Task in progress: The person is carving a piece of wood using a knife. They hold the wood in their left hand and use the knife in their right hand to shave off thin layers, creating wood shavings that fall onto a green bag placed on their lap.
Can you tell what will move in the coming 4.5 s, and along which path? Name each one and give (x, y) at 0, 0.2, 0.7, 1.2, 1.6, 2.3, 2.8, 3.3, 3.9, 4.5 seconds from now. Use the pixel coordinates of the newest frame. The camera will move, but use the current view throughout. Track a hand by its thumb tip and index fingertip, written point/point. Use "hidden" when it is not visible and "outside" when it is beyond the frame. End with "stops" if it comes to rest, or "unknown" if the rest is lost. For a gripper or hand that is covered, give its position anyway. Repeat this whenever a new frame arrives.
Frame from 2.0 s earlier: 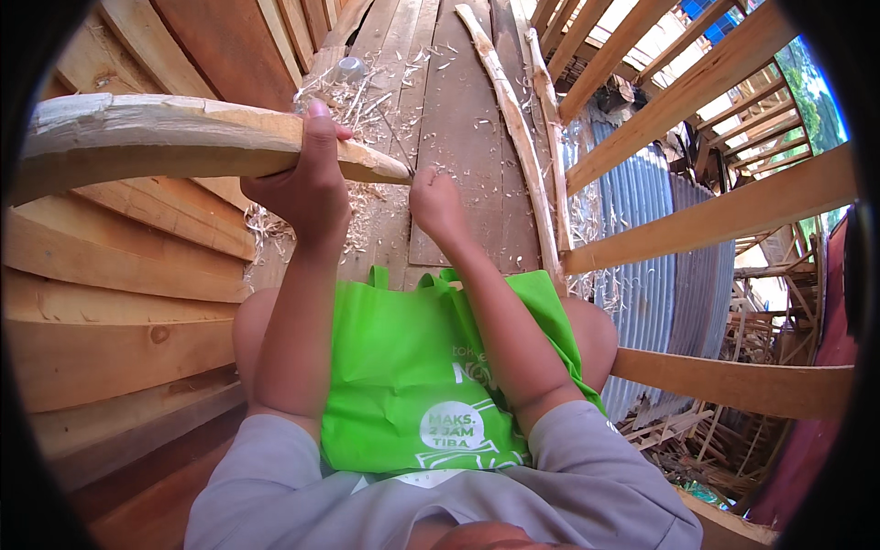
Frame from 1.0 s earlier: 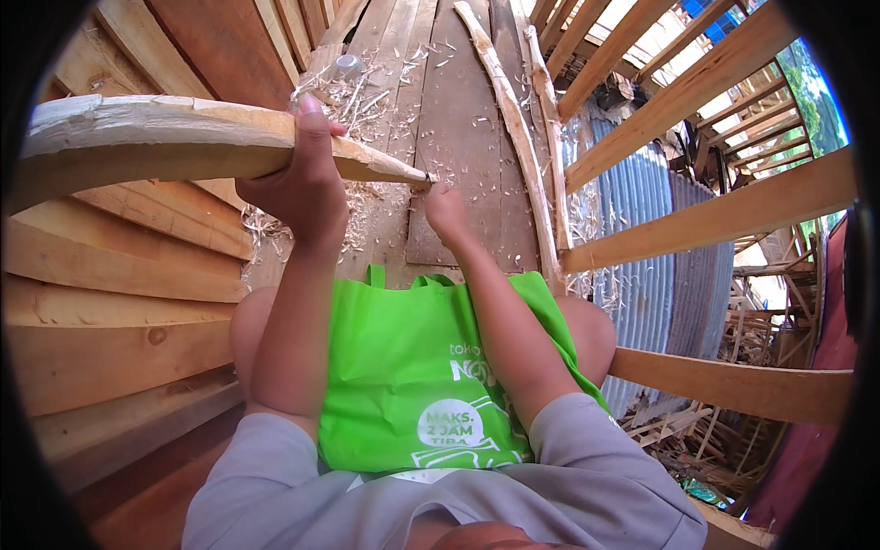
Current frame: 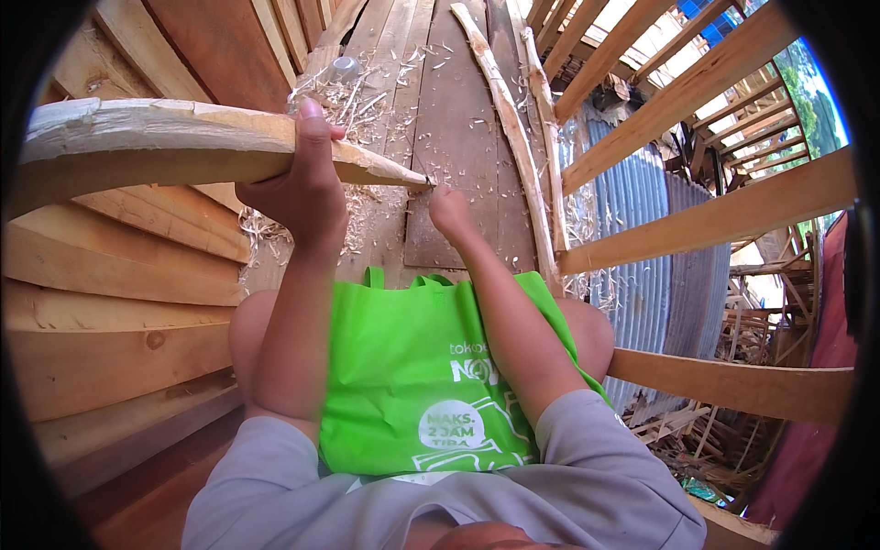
long tapered piece of wood: (231, 143) (218, 150) (214, 150) (220, 147) (222, 165) (195, 154) (215, 152) (216, 159) (214, 145) (208, 151)
small carving knife: (430, 180) (405, 177) (401, 176) (408, 177) (427, 195) (391, 175) (409, 180) (433, 196) (412, 180) (401, 174)
left hand: (310, 102)/(295, 117) (306, 109)/(291, 121) (305, 107)/(294, 122) (316, 113)/(301, 125) (313, 143)/(294, 135) (311, 136)/(289, 137) (316, 139)/(296, 139) (325, 142)/(302, 139) (319, 118)/(311, 129) (303, 114)/(313, 133)
right hand: (438, 184)/(439, 205) (421, 178)/(420, 198) (419, 178)/(419, 197) (423, 177)/(424, 198) (434, 194)/(436, 210) (414, 181)/(415, 199) (425, 186)/(425, 203) (436, 201)/(439, 216) (429, 184)/(427, 204) (423, 182)/(424, 203)

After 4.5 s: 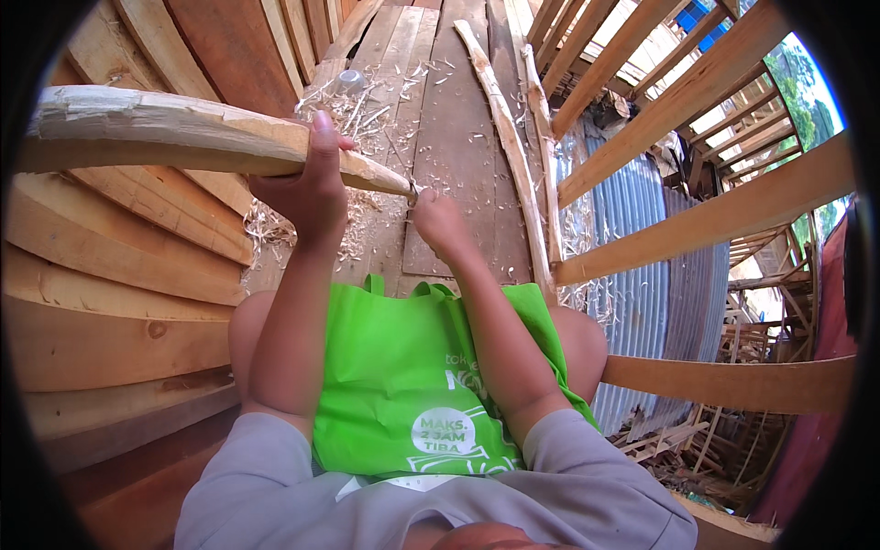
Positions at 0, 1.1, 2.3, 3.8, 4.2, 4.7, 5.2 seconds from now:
small carving knife: (410, 181) (421, 181) (408, 175) (422, 192) (437, 202) (430, 193) (432, 188)
left hand: (322, 114)/(330, 133) (340, 129)/(319, 135) (337, 130)/(317, 134) (334, 130)/(318, 136) (335, 131)/(319, 137) (336, 115)/(336, 134) (337, 108)/(325, 120)

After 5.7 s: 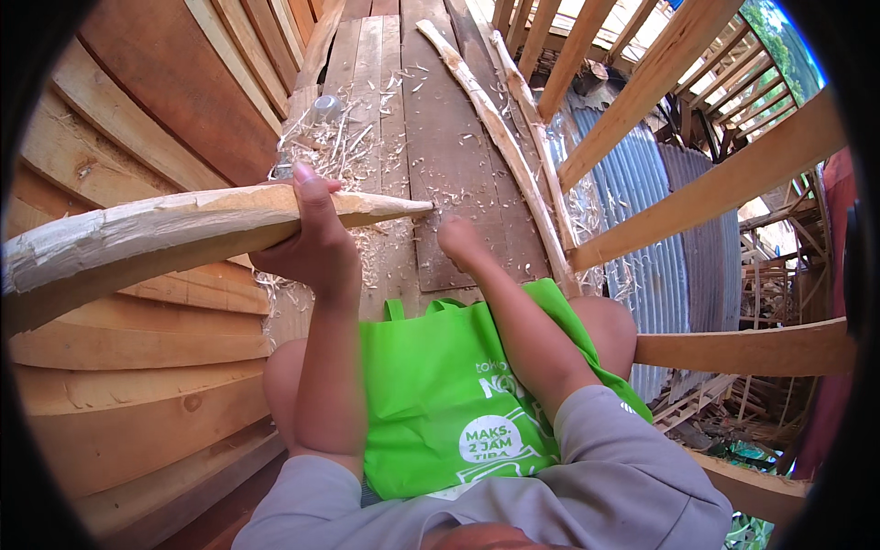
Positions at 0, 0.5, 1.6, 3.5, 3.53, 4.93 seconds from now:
long tapered piece of wood: (234, 221) (235, 218) (261, 132) (267, 140) (271, 135) (295, 144)
small carving knife: (437, 210) (435, 207) (419, 246) (442, 245) (432, 244) (415, 222)
left hand: (300, 166)/(295, 179) (294, 165)/(285, 179) (403, 128)/(379, 124) (424, 142)/(396, 135) (425, 142)/(398, 135) (419, 158)/(398, 137)
right hand: (441, 218)/(443, 230) (446, 209)/(445, 228) (424, 254)/(429, 252) (428, 282)/(429, 269) (420, 285)/(419, 269) (417, 236)/(419, 230)

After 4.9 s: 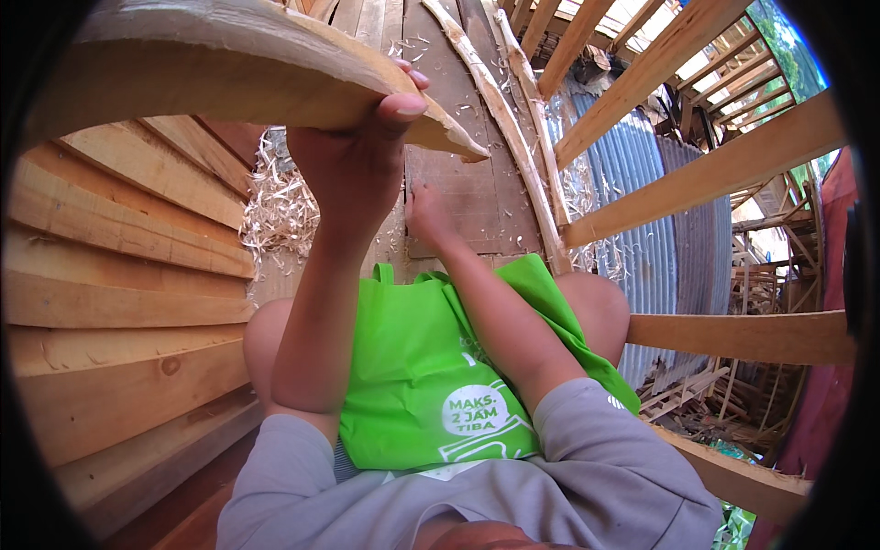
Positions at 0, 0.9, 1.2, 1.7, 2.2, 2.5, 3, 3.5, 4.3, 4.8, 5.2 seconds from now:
long tapered piece of wood: (296, 74) (283, 77) (282, 66) (272, 67) (280, 66) (285, 66) (287, 69) (291, 71) (257, 78) (257, 79) (248, 81)
small carving knife: (410, 187) (410, 180) (463, 176) (407, 214) (387, 233) hidden hidden hidden (397, 202) (382, 223) (396, 209)
left hand: (424, 93)/(403, 75) (395, 82)/(374, 70) (390, 75)/(370, 66) (411, 89)/(385, 74) (404, 79)/(379, 68) (400, 81)/(376, 68) (401, 78)/(376, 68) (388, 82)/(374, 68) (368, 75)/(348, 71) (367, 75)/(349, 68) (378, 86)/(358, 76)
right hand: (410, 201)/(413, 195) (418, 185)/(417, 171) (439, 202)/(447, 184) (414, 227)/(414, 215) (383, 246)/(388, 230) (384, 263)/(389, 232) (374, 264)/(388, 226) (367, 265)/(372, 241) (384, 231)/(393, 220) (375, 231)/(382, 220) (392, 222)/(394, 207)

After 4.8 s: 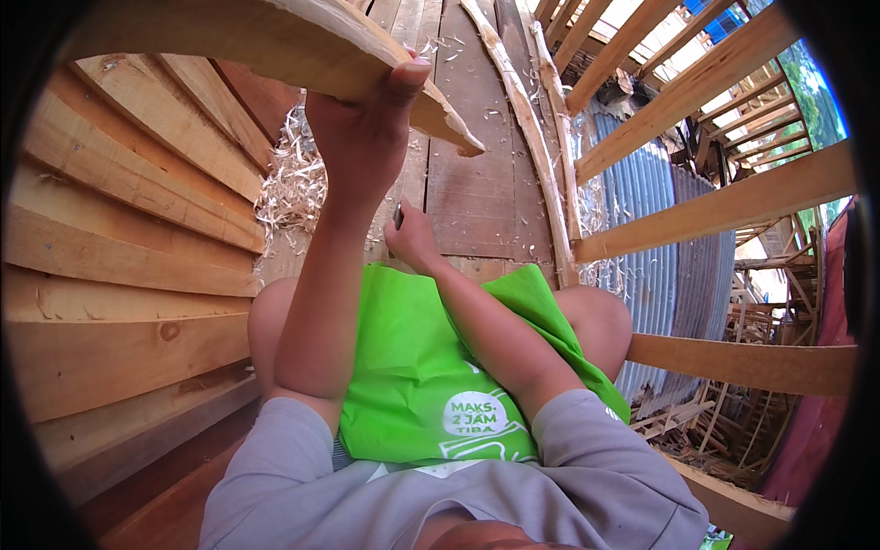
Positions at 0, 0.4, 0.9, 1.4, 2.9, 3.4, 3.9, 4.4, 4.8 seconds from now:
long tapered piece of wood: (316, 49) (304, 51) (207, 71) (223, 99) (259, 117) (240, 112) (259, 111) (272, 116) (264, 115)
small carving knife: (399, 216) (415, 204) (505, 215) (462, 170) (386, 162) (377, 159) (414, 161) (426, 179) (424, 182)
left hand: (428, 65)/(407, 56) (434, 78)/(413, 65) (377, 87)/(353, 77) (333, 119)/(315, 95) (291, 113)/(301, 101) (292, 113)/(303, 103) (292, 111)/(309, 95) (280, 123)/(306, 98) (277, 115)/(305, 94)
right hand: (391, 222)/(398, 213) (409, 216)/(412, 201) (509, 226)/(519, 232) (465, 184)/(468, 181) (409, 189)/(412, 204) (408, 190)/(410, 205) (427, 181)/(425, 200) (433, 194)/(427, 217) (428, 197)/(420, 218)

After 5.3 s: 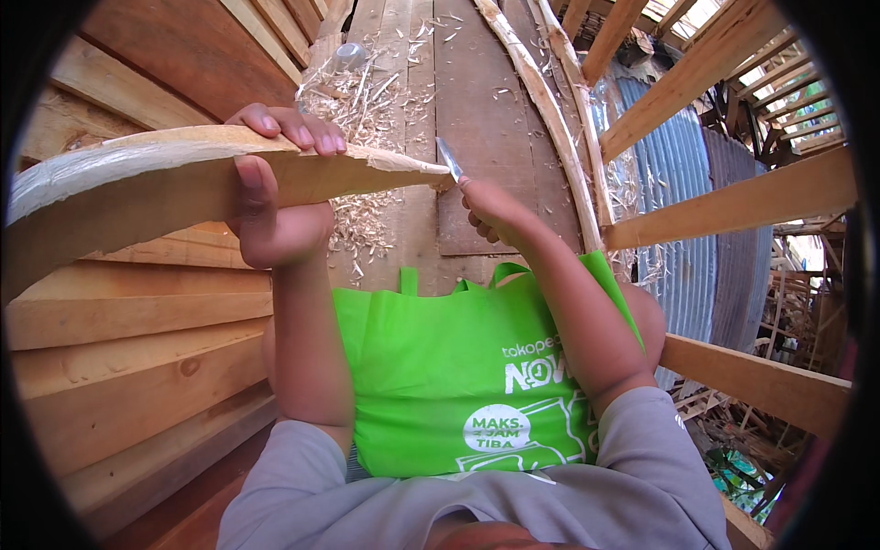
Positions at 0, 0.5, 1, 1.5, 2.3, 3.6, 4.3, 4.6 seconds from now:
long tapered piece of wood: (231, 172) (244, 160) (270, 166) (271, 175) (264, 168) (268, 167) (259, 168) (257, 166)
small carving knife: (452, 165) (471, 165) (476, 152) (471, 155) (475, 156) (472, 151) (473, 155) (467, 149)
left hand: (239, 172)/(272, 131) (276, 151)/(294, 126) (283, 167)/(313, 139) (287, 188)/(314, 151) (283, 179)/(310, 142) (283, 176)/(305, 145) stops
right hand: (463, 178)/(468, 205) (474, 175)/(479, 198) (483, 162)/(490, 193) (476, 166)/(474, 189) (481, 165)/(486, 193) (472, 162)/(464, 186) (472, 159)/(472, 187) (474, 162)/(472, 185)

